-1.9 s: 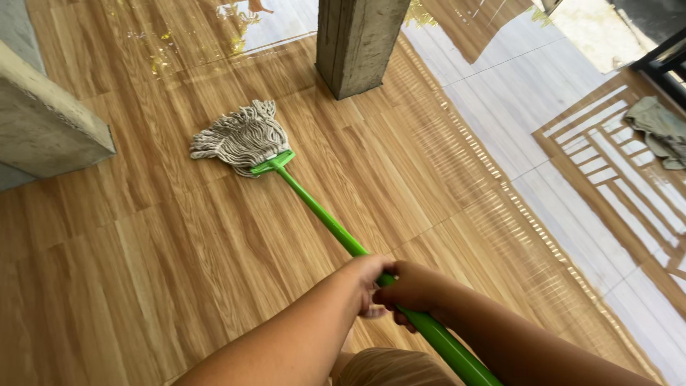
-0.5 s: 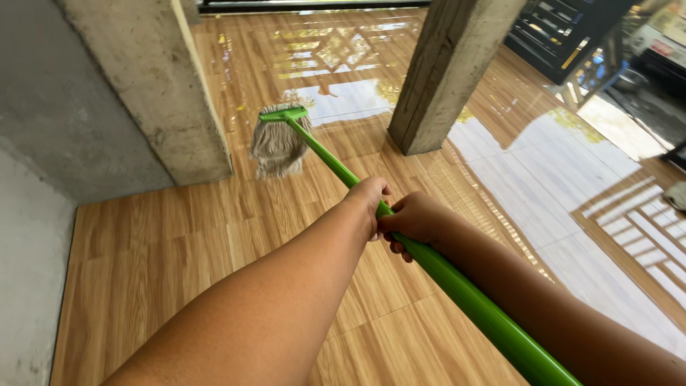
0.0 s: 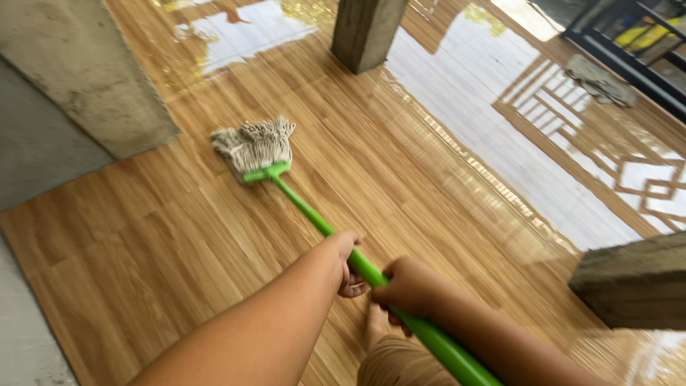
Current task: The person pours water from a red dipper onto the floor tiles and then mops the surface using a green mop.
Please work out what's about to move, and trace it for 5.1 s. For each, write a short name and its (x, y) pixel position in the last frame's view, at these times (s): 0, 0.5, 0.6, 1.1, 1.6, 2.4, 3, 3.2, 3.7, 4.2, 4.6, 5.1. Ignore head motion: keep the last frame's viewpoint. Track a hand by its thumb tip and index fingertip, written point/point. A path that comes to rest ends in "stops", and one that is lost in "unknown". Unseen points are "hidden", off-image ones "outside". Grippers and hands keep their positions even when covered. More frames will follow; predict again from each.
green-handled string mop: (311, 213) (300, 217) (295, 207) (281, 149) (242, 88) (218, 49) (316, 148) (327, 161) (275, 193) (277, 162) (288, 106) (286, 28)
left hand: (361, 239)/(365, 254) (336, 240)/(345, 255) (328, 232)/(337, 246) (303, 189)/(312, 195) (264, 130)/(270, 136) (234, 96)/(240, 101) (331, 190)/(337, 199) (344, 203)/(350, 213) (301, 237)/(309, 249) (299, 202)/(306, 214) (304, 145)/(311, 156) (292, 63)/(297, 76)
right hand: (370, 291)/(381, 298) (351, 302)/(360, 310) (341, 283)/(349, 293) (312, 199)/(319, 209) (257, 120)/(264, 129) (219, 75)/(224, 87) (330, 206)/(335, 215) (340, 229)/(346, 234) (285, 294)/(292, 292) (283, 227)/(289, 235) (295, 146)/(303, 157) (280, 47)/(285, 58)

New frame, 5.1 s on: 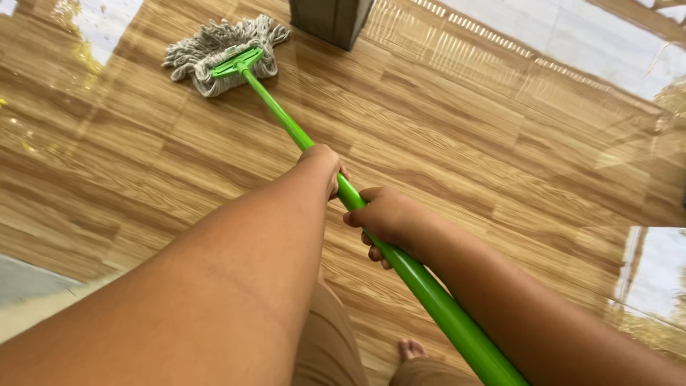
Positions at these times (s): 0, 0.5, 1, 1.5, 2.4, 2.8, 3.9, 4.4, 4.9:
green-handled string mop: (292, 129) (313, 179) (280, 112) (368, 218) (338, 112) (429, 127) outside outside (668, 98)
left hand: (311, 154)/(329, 171) (353, 208)/(372, 238) (316, 145)/(333, 172) (415, 259)/(435, 289) (355, 139)/(369, 153) (432, 147)/(449, 158) outside (597, 116)/(601, 118) (610, 116)/(617, 117)
right hand: (344, 223)/(348, 221) (396, 312)/(388, 277) (333, 212)/(337, 211) (489, 355)/(471, 316) (437, 186)/(424, 176) (560, 193)/(534, 183) outside outside outside

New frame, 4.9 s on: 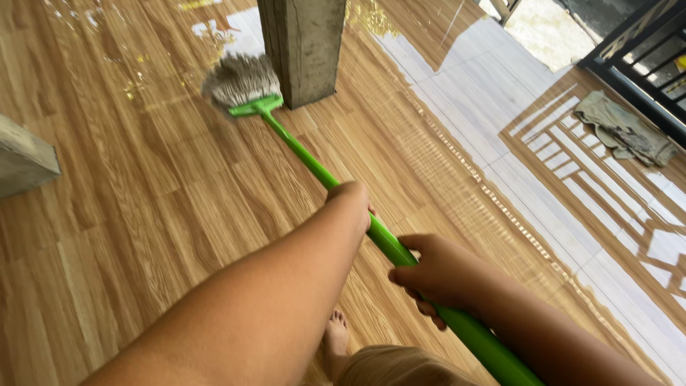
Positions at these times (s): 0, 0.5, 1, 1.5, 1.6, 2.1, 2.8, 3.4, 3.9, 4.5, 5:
green-handled string mop: (313, 165) (330, 210) (310, 174) (268, 103) (261, 92) (232, 29) outside outside outside outside outside
left hand: (346, 201)/(354, 207) (360, 240)/(368, 247) (336, 211)/(343, 217) (297, 146)/(304, 150) (292, 134)/(299, 138) (263, 72)/(270, 73) (195, 6)/(199, 5) outside outside outside outside
right hand: (389, 275)/(391, 256) (401, 303)/(406, 294) (360, 237)/(367, 234) (301, 143)/(312, 146) (294, 126)/(303, 132) (262, 45)/(273, 55) outside outside outside outside outside

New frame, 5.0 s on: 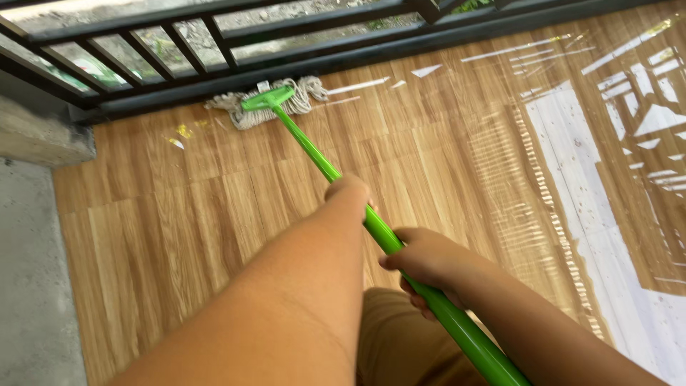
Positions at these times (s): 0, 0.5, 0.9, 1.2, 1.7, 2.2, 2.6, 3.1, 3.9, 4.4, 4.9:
green-handled string mop: (316, 157) (317, 275) (337, 384) outside outside outside outside outside outside outside outside
left hand: (350, 184)/(355, 194) (352, 278)/(363, 285) (374, 376)/(381, 384) outside outside outside outside outside outside outside outside
right hand: (382, 258)/(382, 248) outside outside outside outside outside outside outside outside outside outside

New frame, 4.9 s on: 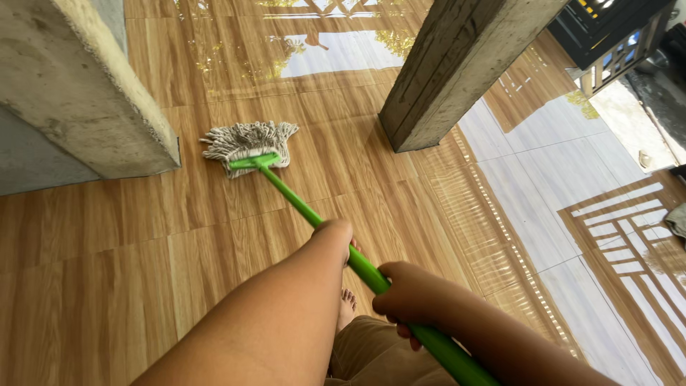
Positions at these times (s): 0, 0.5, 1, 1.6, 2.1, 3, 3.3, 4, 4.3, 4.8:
green-handled string mop: (300, 205) (294, 191) (260, 123) (223, 39) outside outside outside outside outside outside
left hand: (332, 226)/(344, 241) (323, 219)/(337, 230) (294, 161)/(304, 171) (254, 88)/(261, 96) (234, 36)/(239, 42) outside outside outside outside outside
right hand: (379, 306)/(377, 291) (351, 250)/(347, 249) (300, 157)/(303, 163) (243, 50)/(246, 63) outside outside outside outside outside outside

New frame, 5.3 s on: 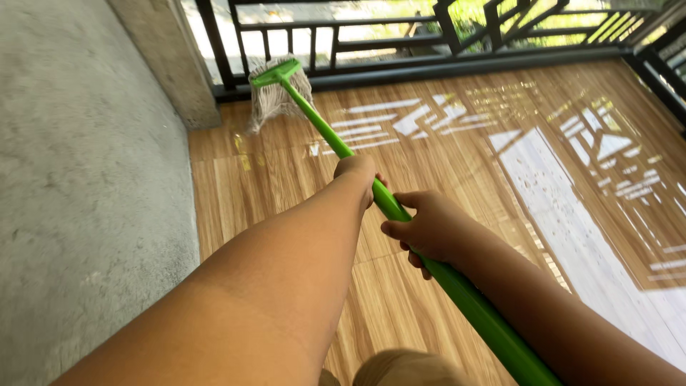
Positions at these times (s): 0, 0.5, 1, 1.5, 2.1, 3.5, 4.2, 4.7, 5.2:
green-handled string mop: (329, 135) (390, 323) outside outside outside outside hidden hidden hidden
left hand: (363, 166)/(369, 170) (410, 317)/(418, 333) outside outside outside outside unknown
right hand: (381, 228)/(387, 203) outside outside outside outside unknown

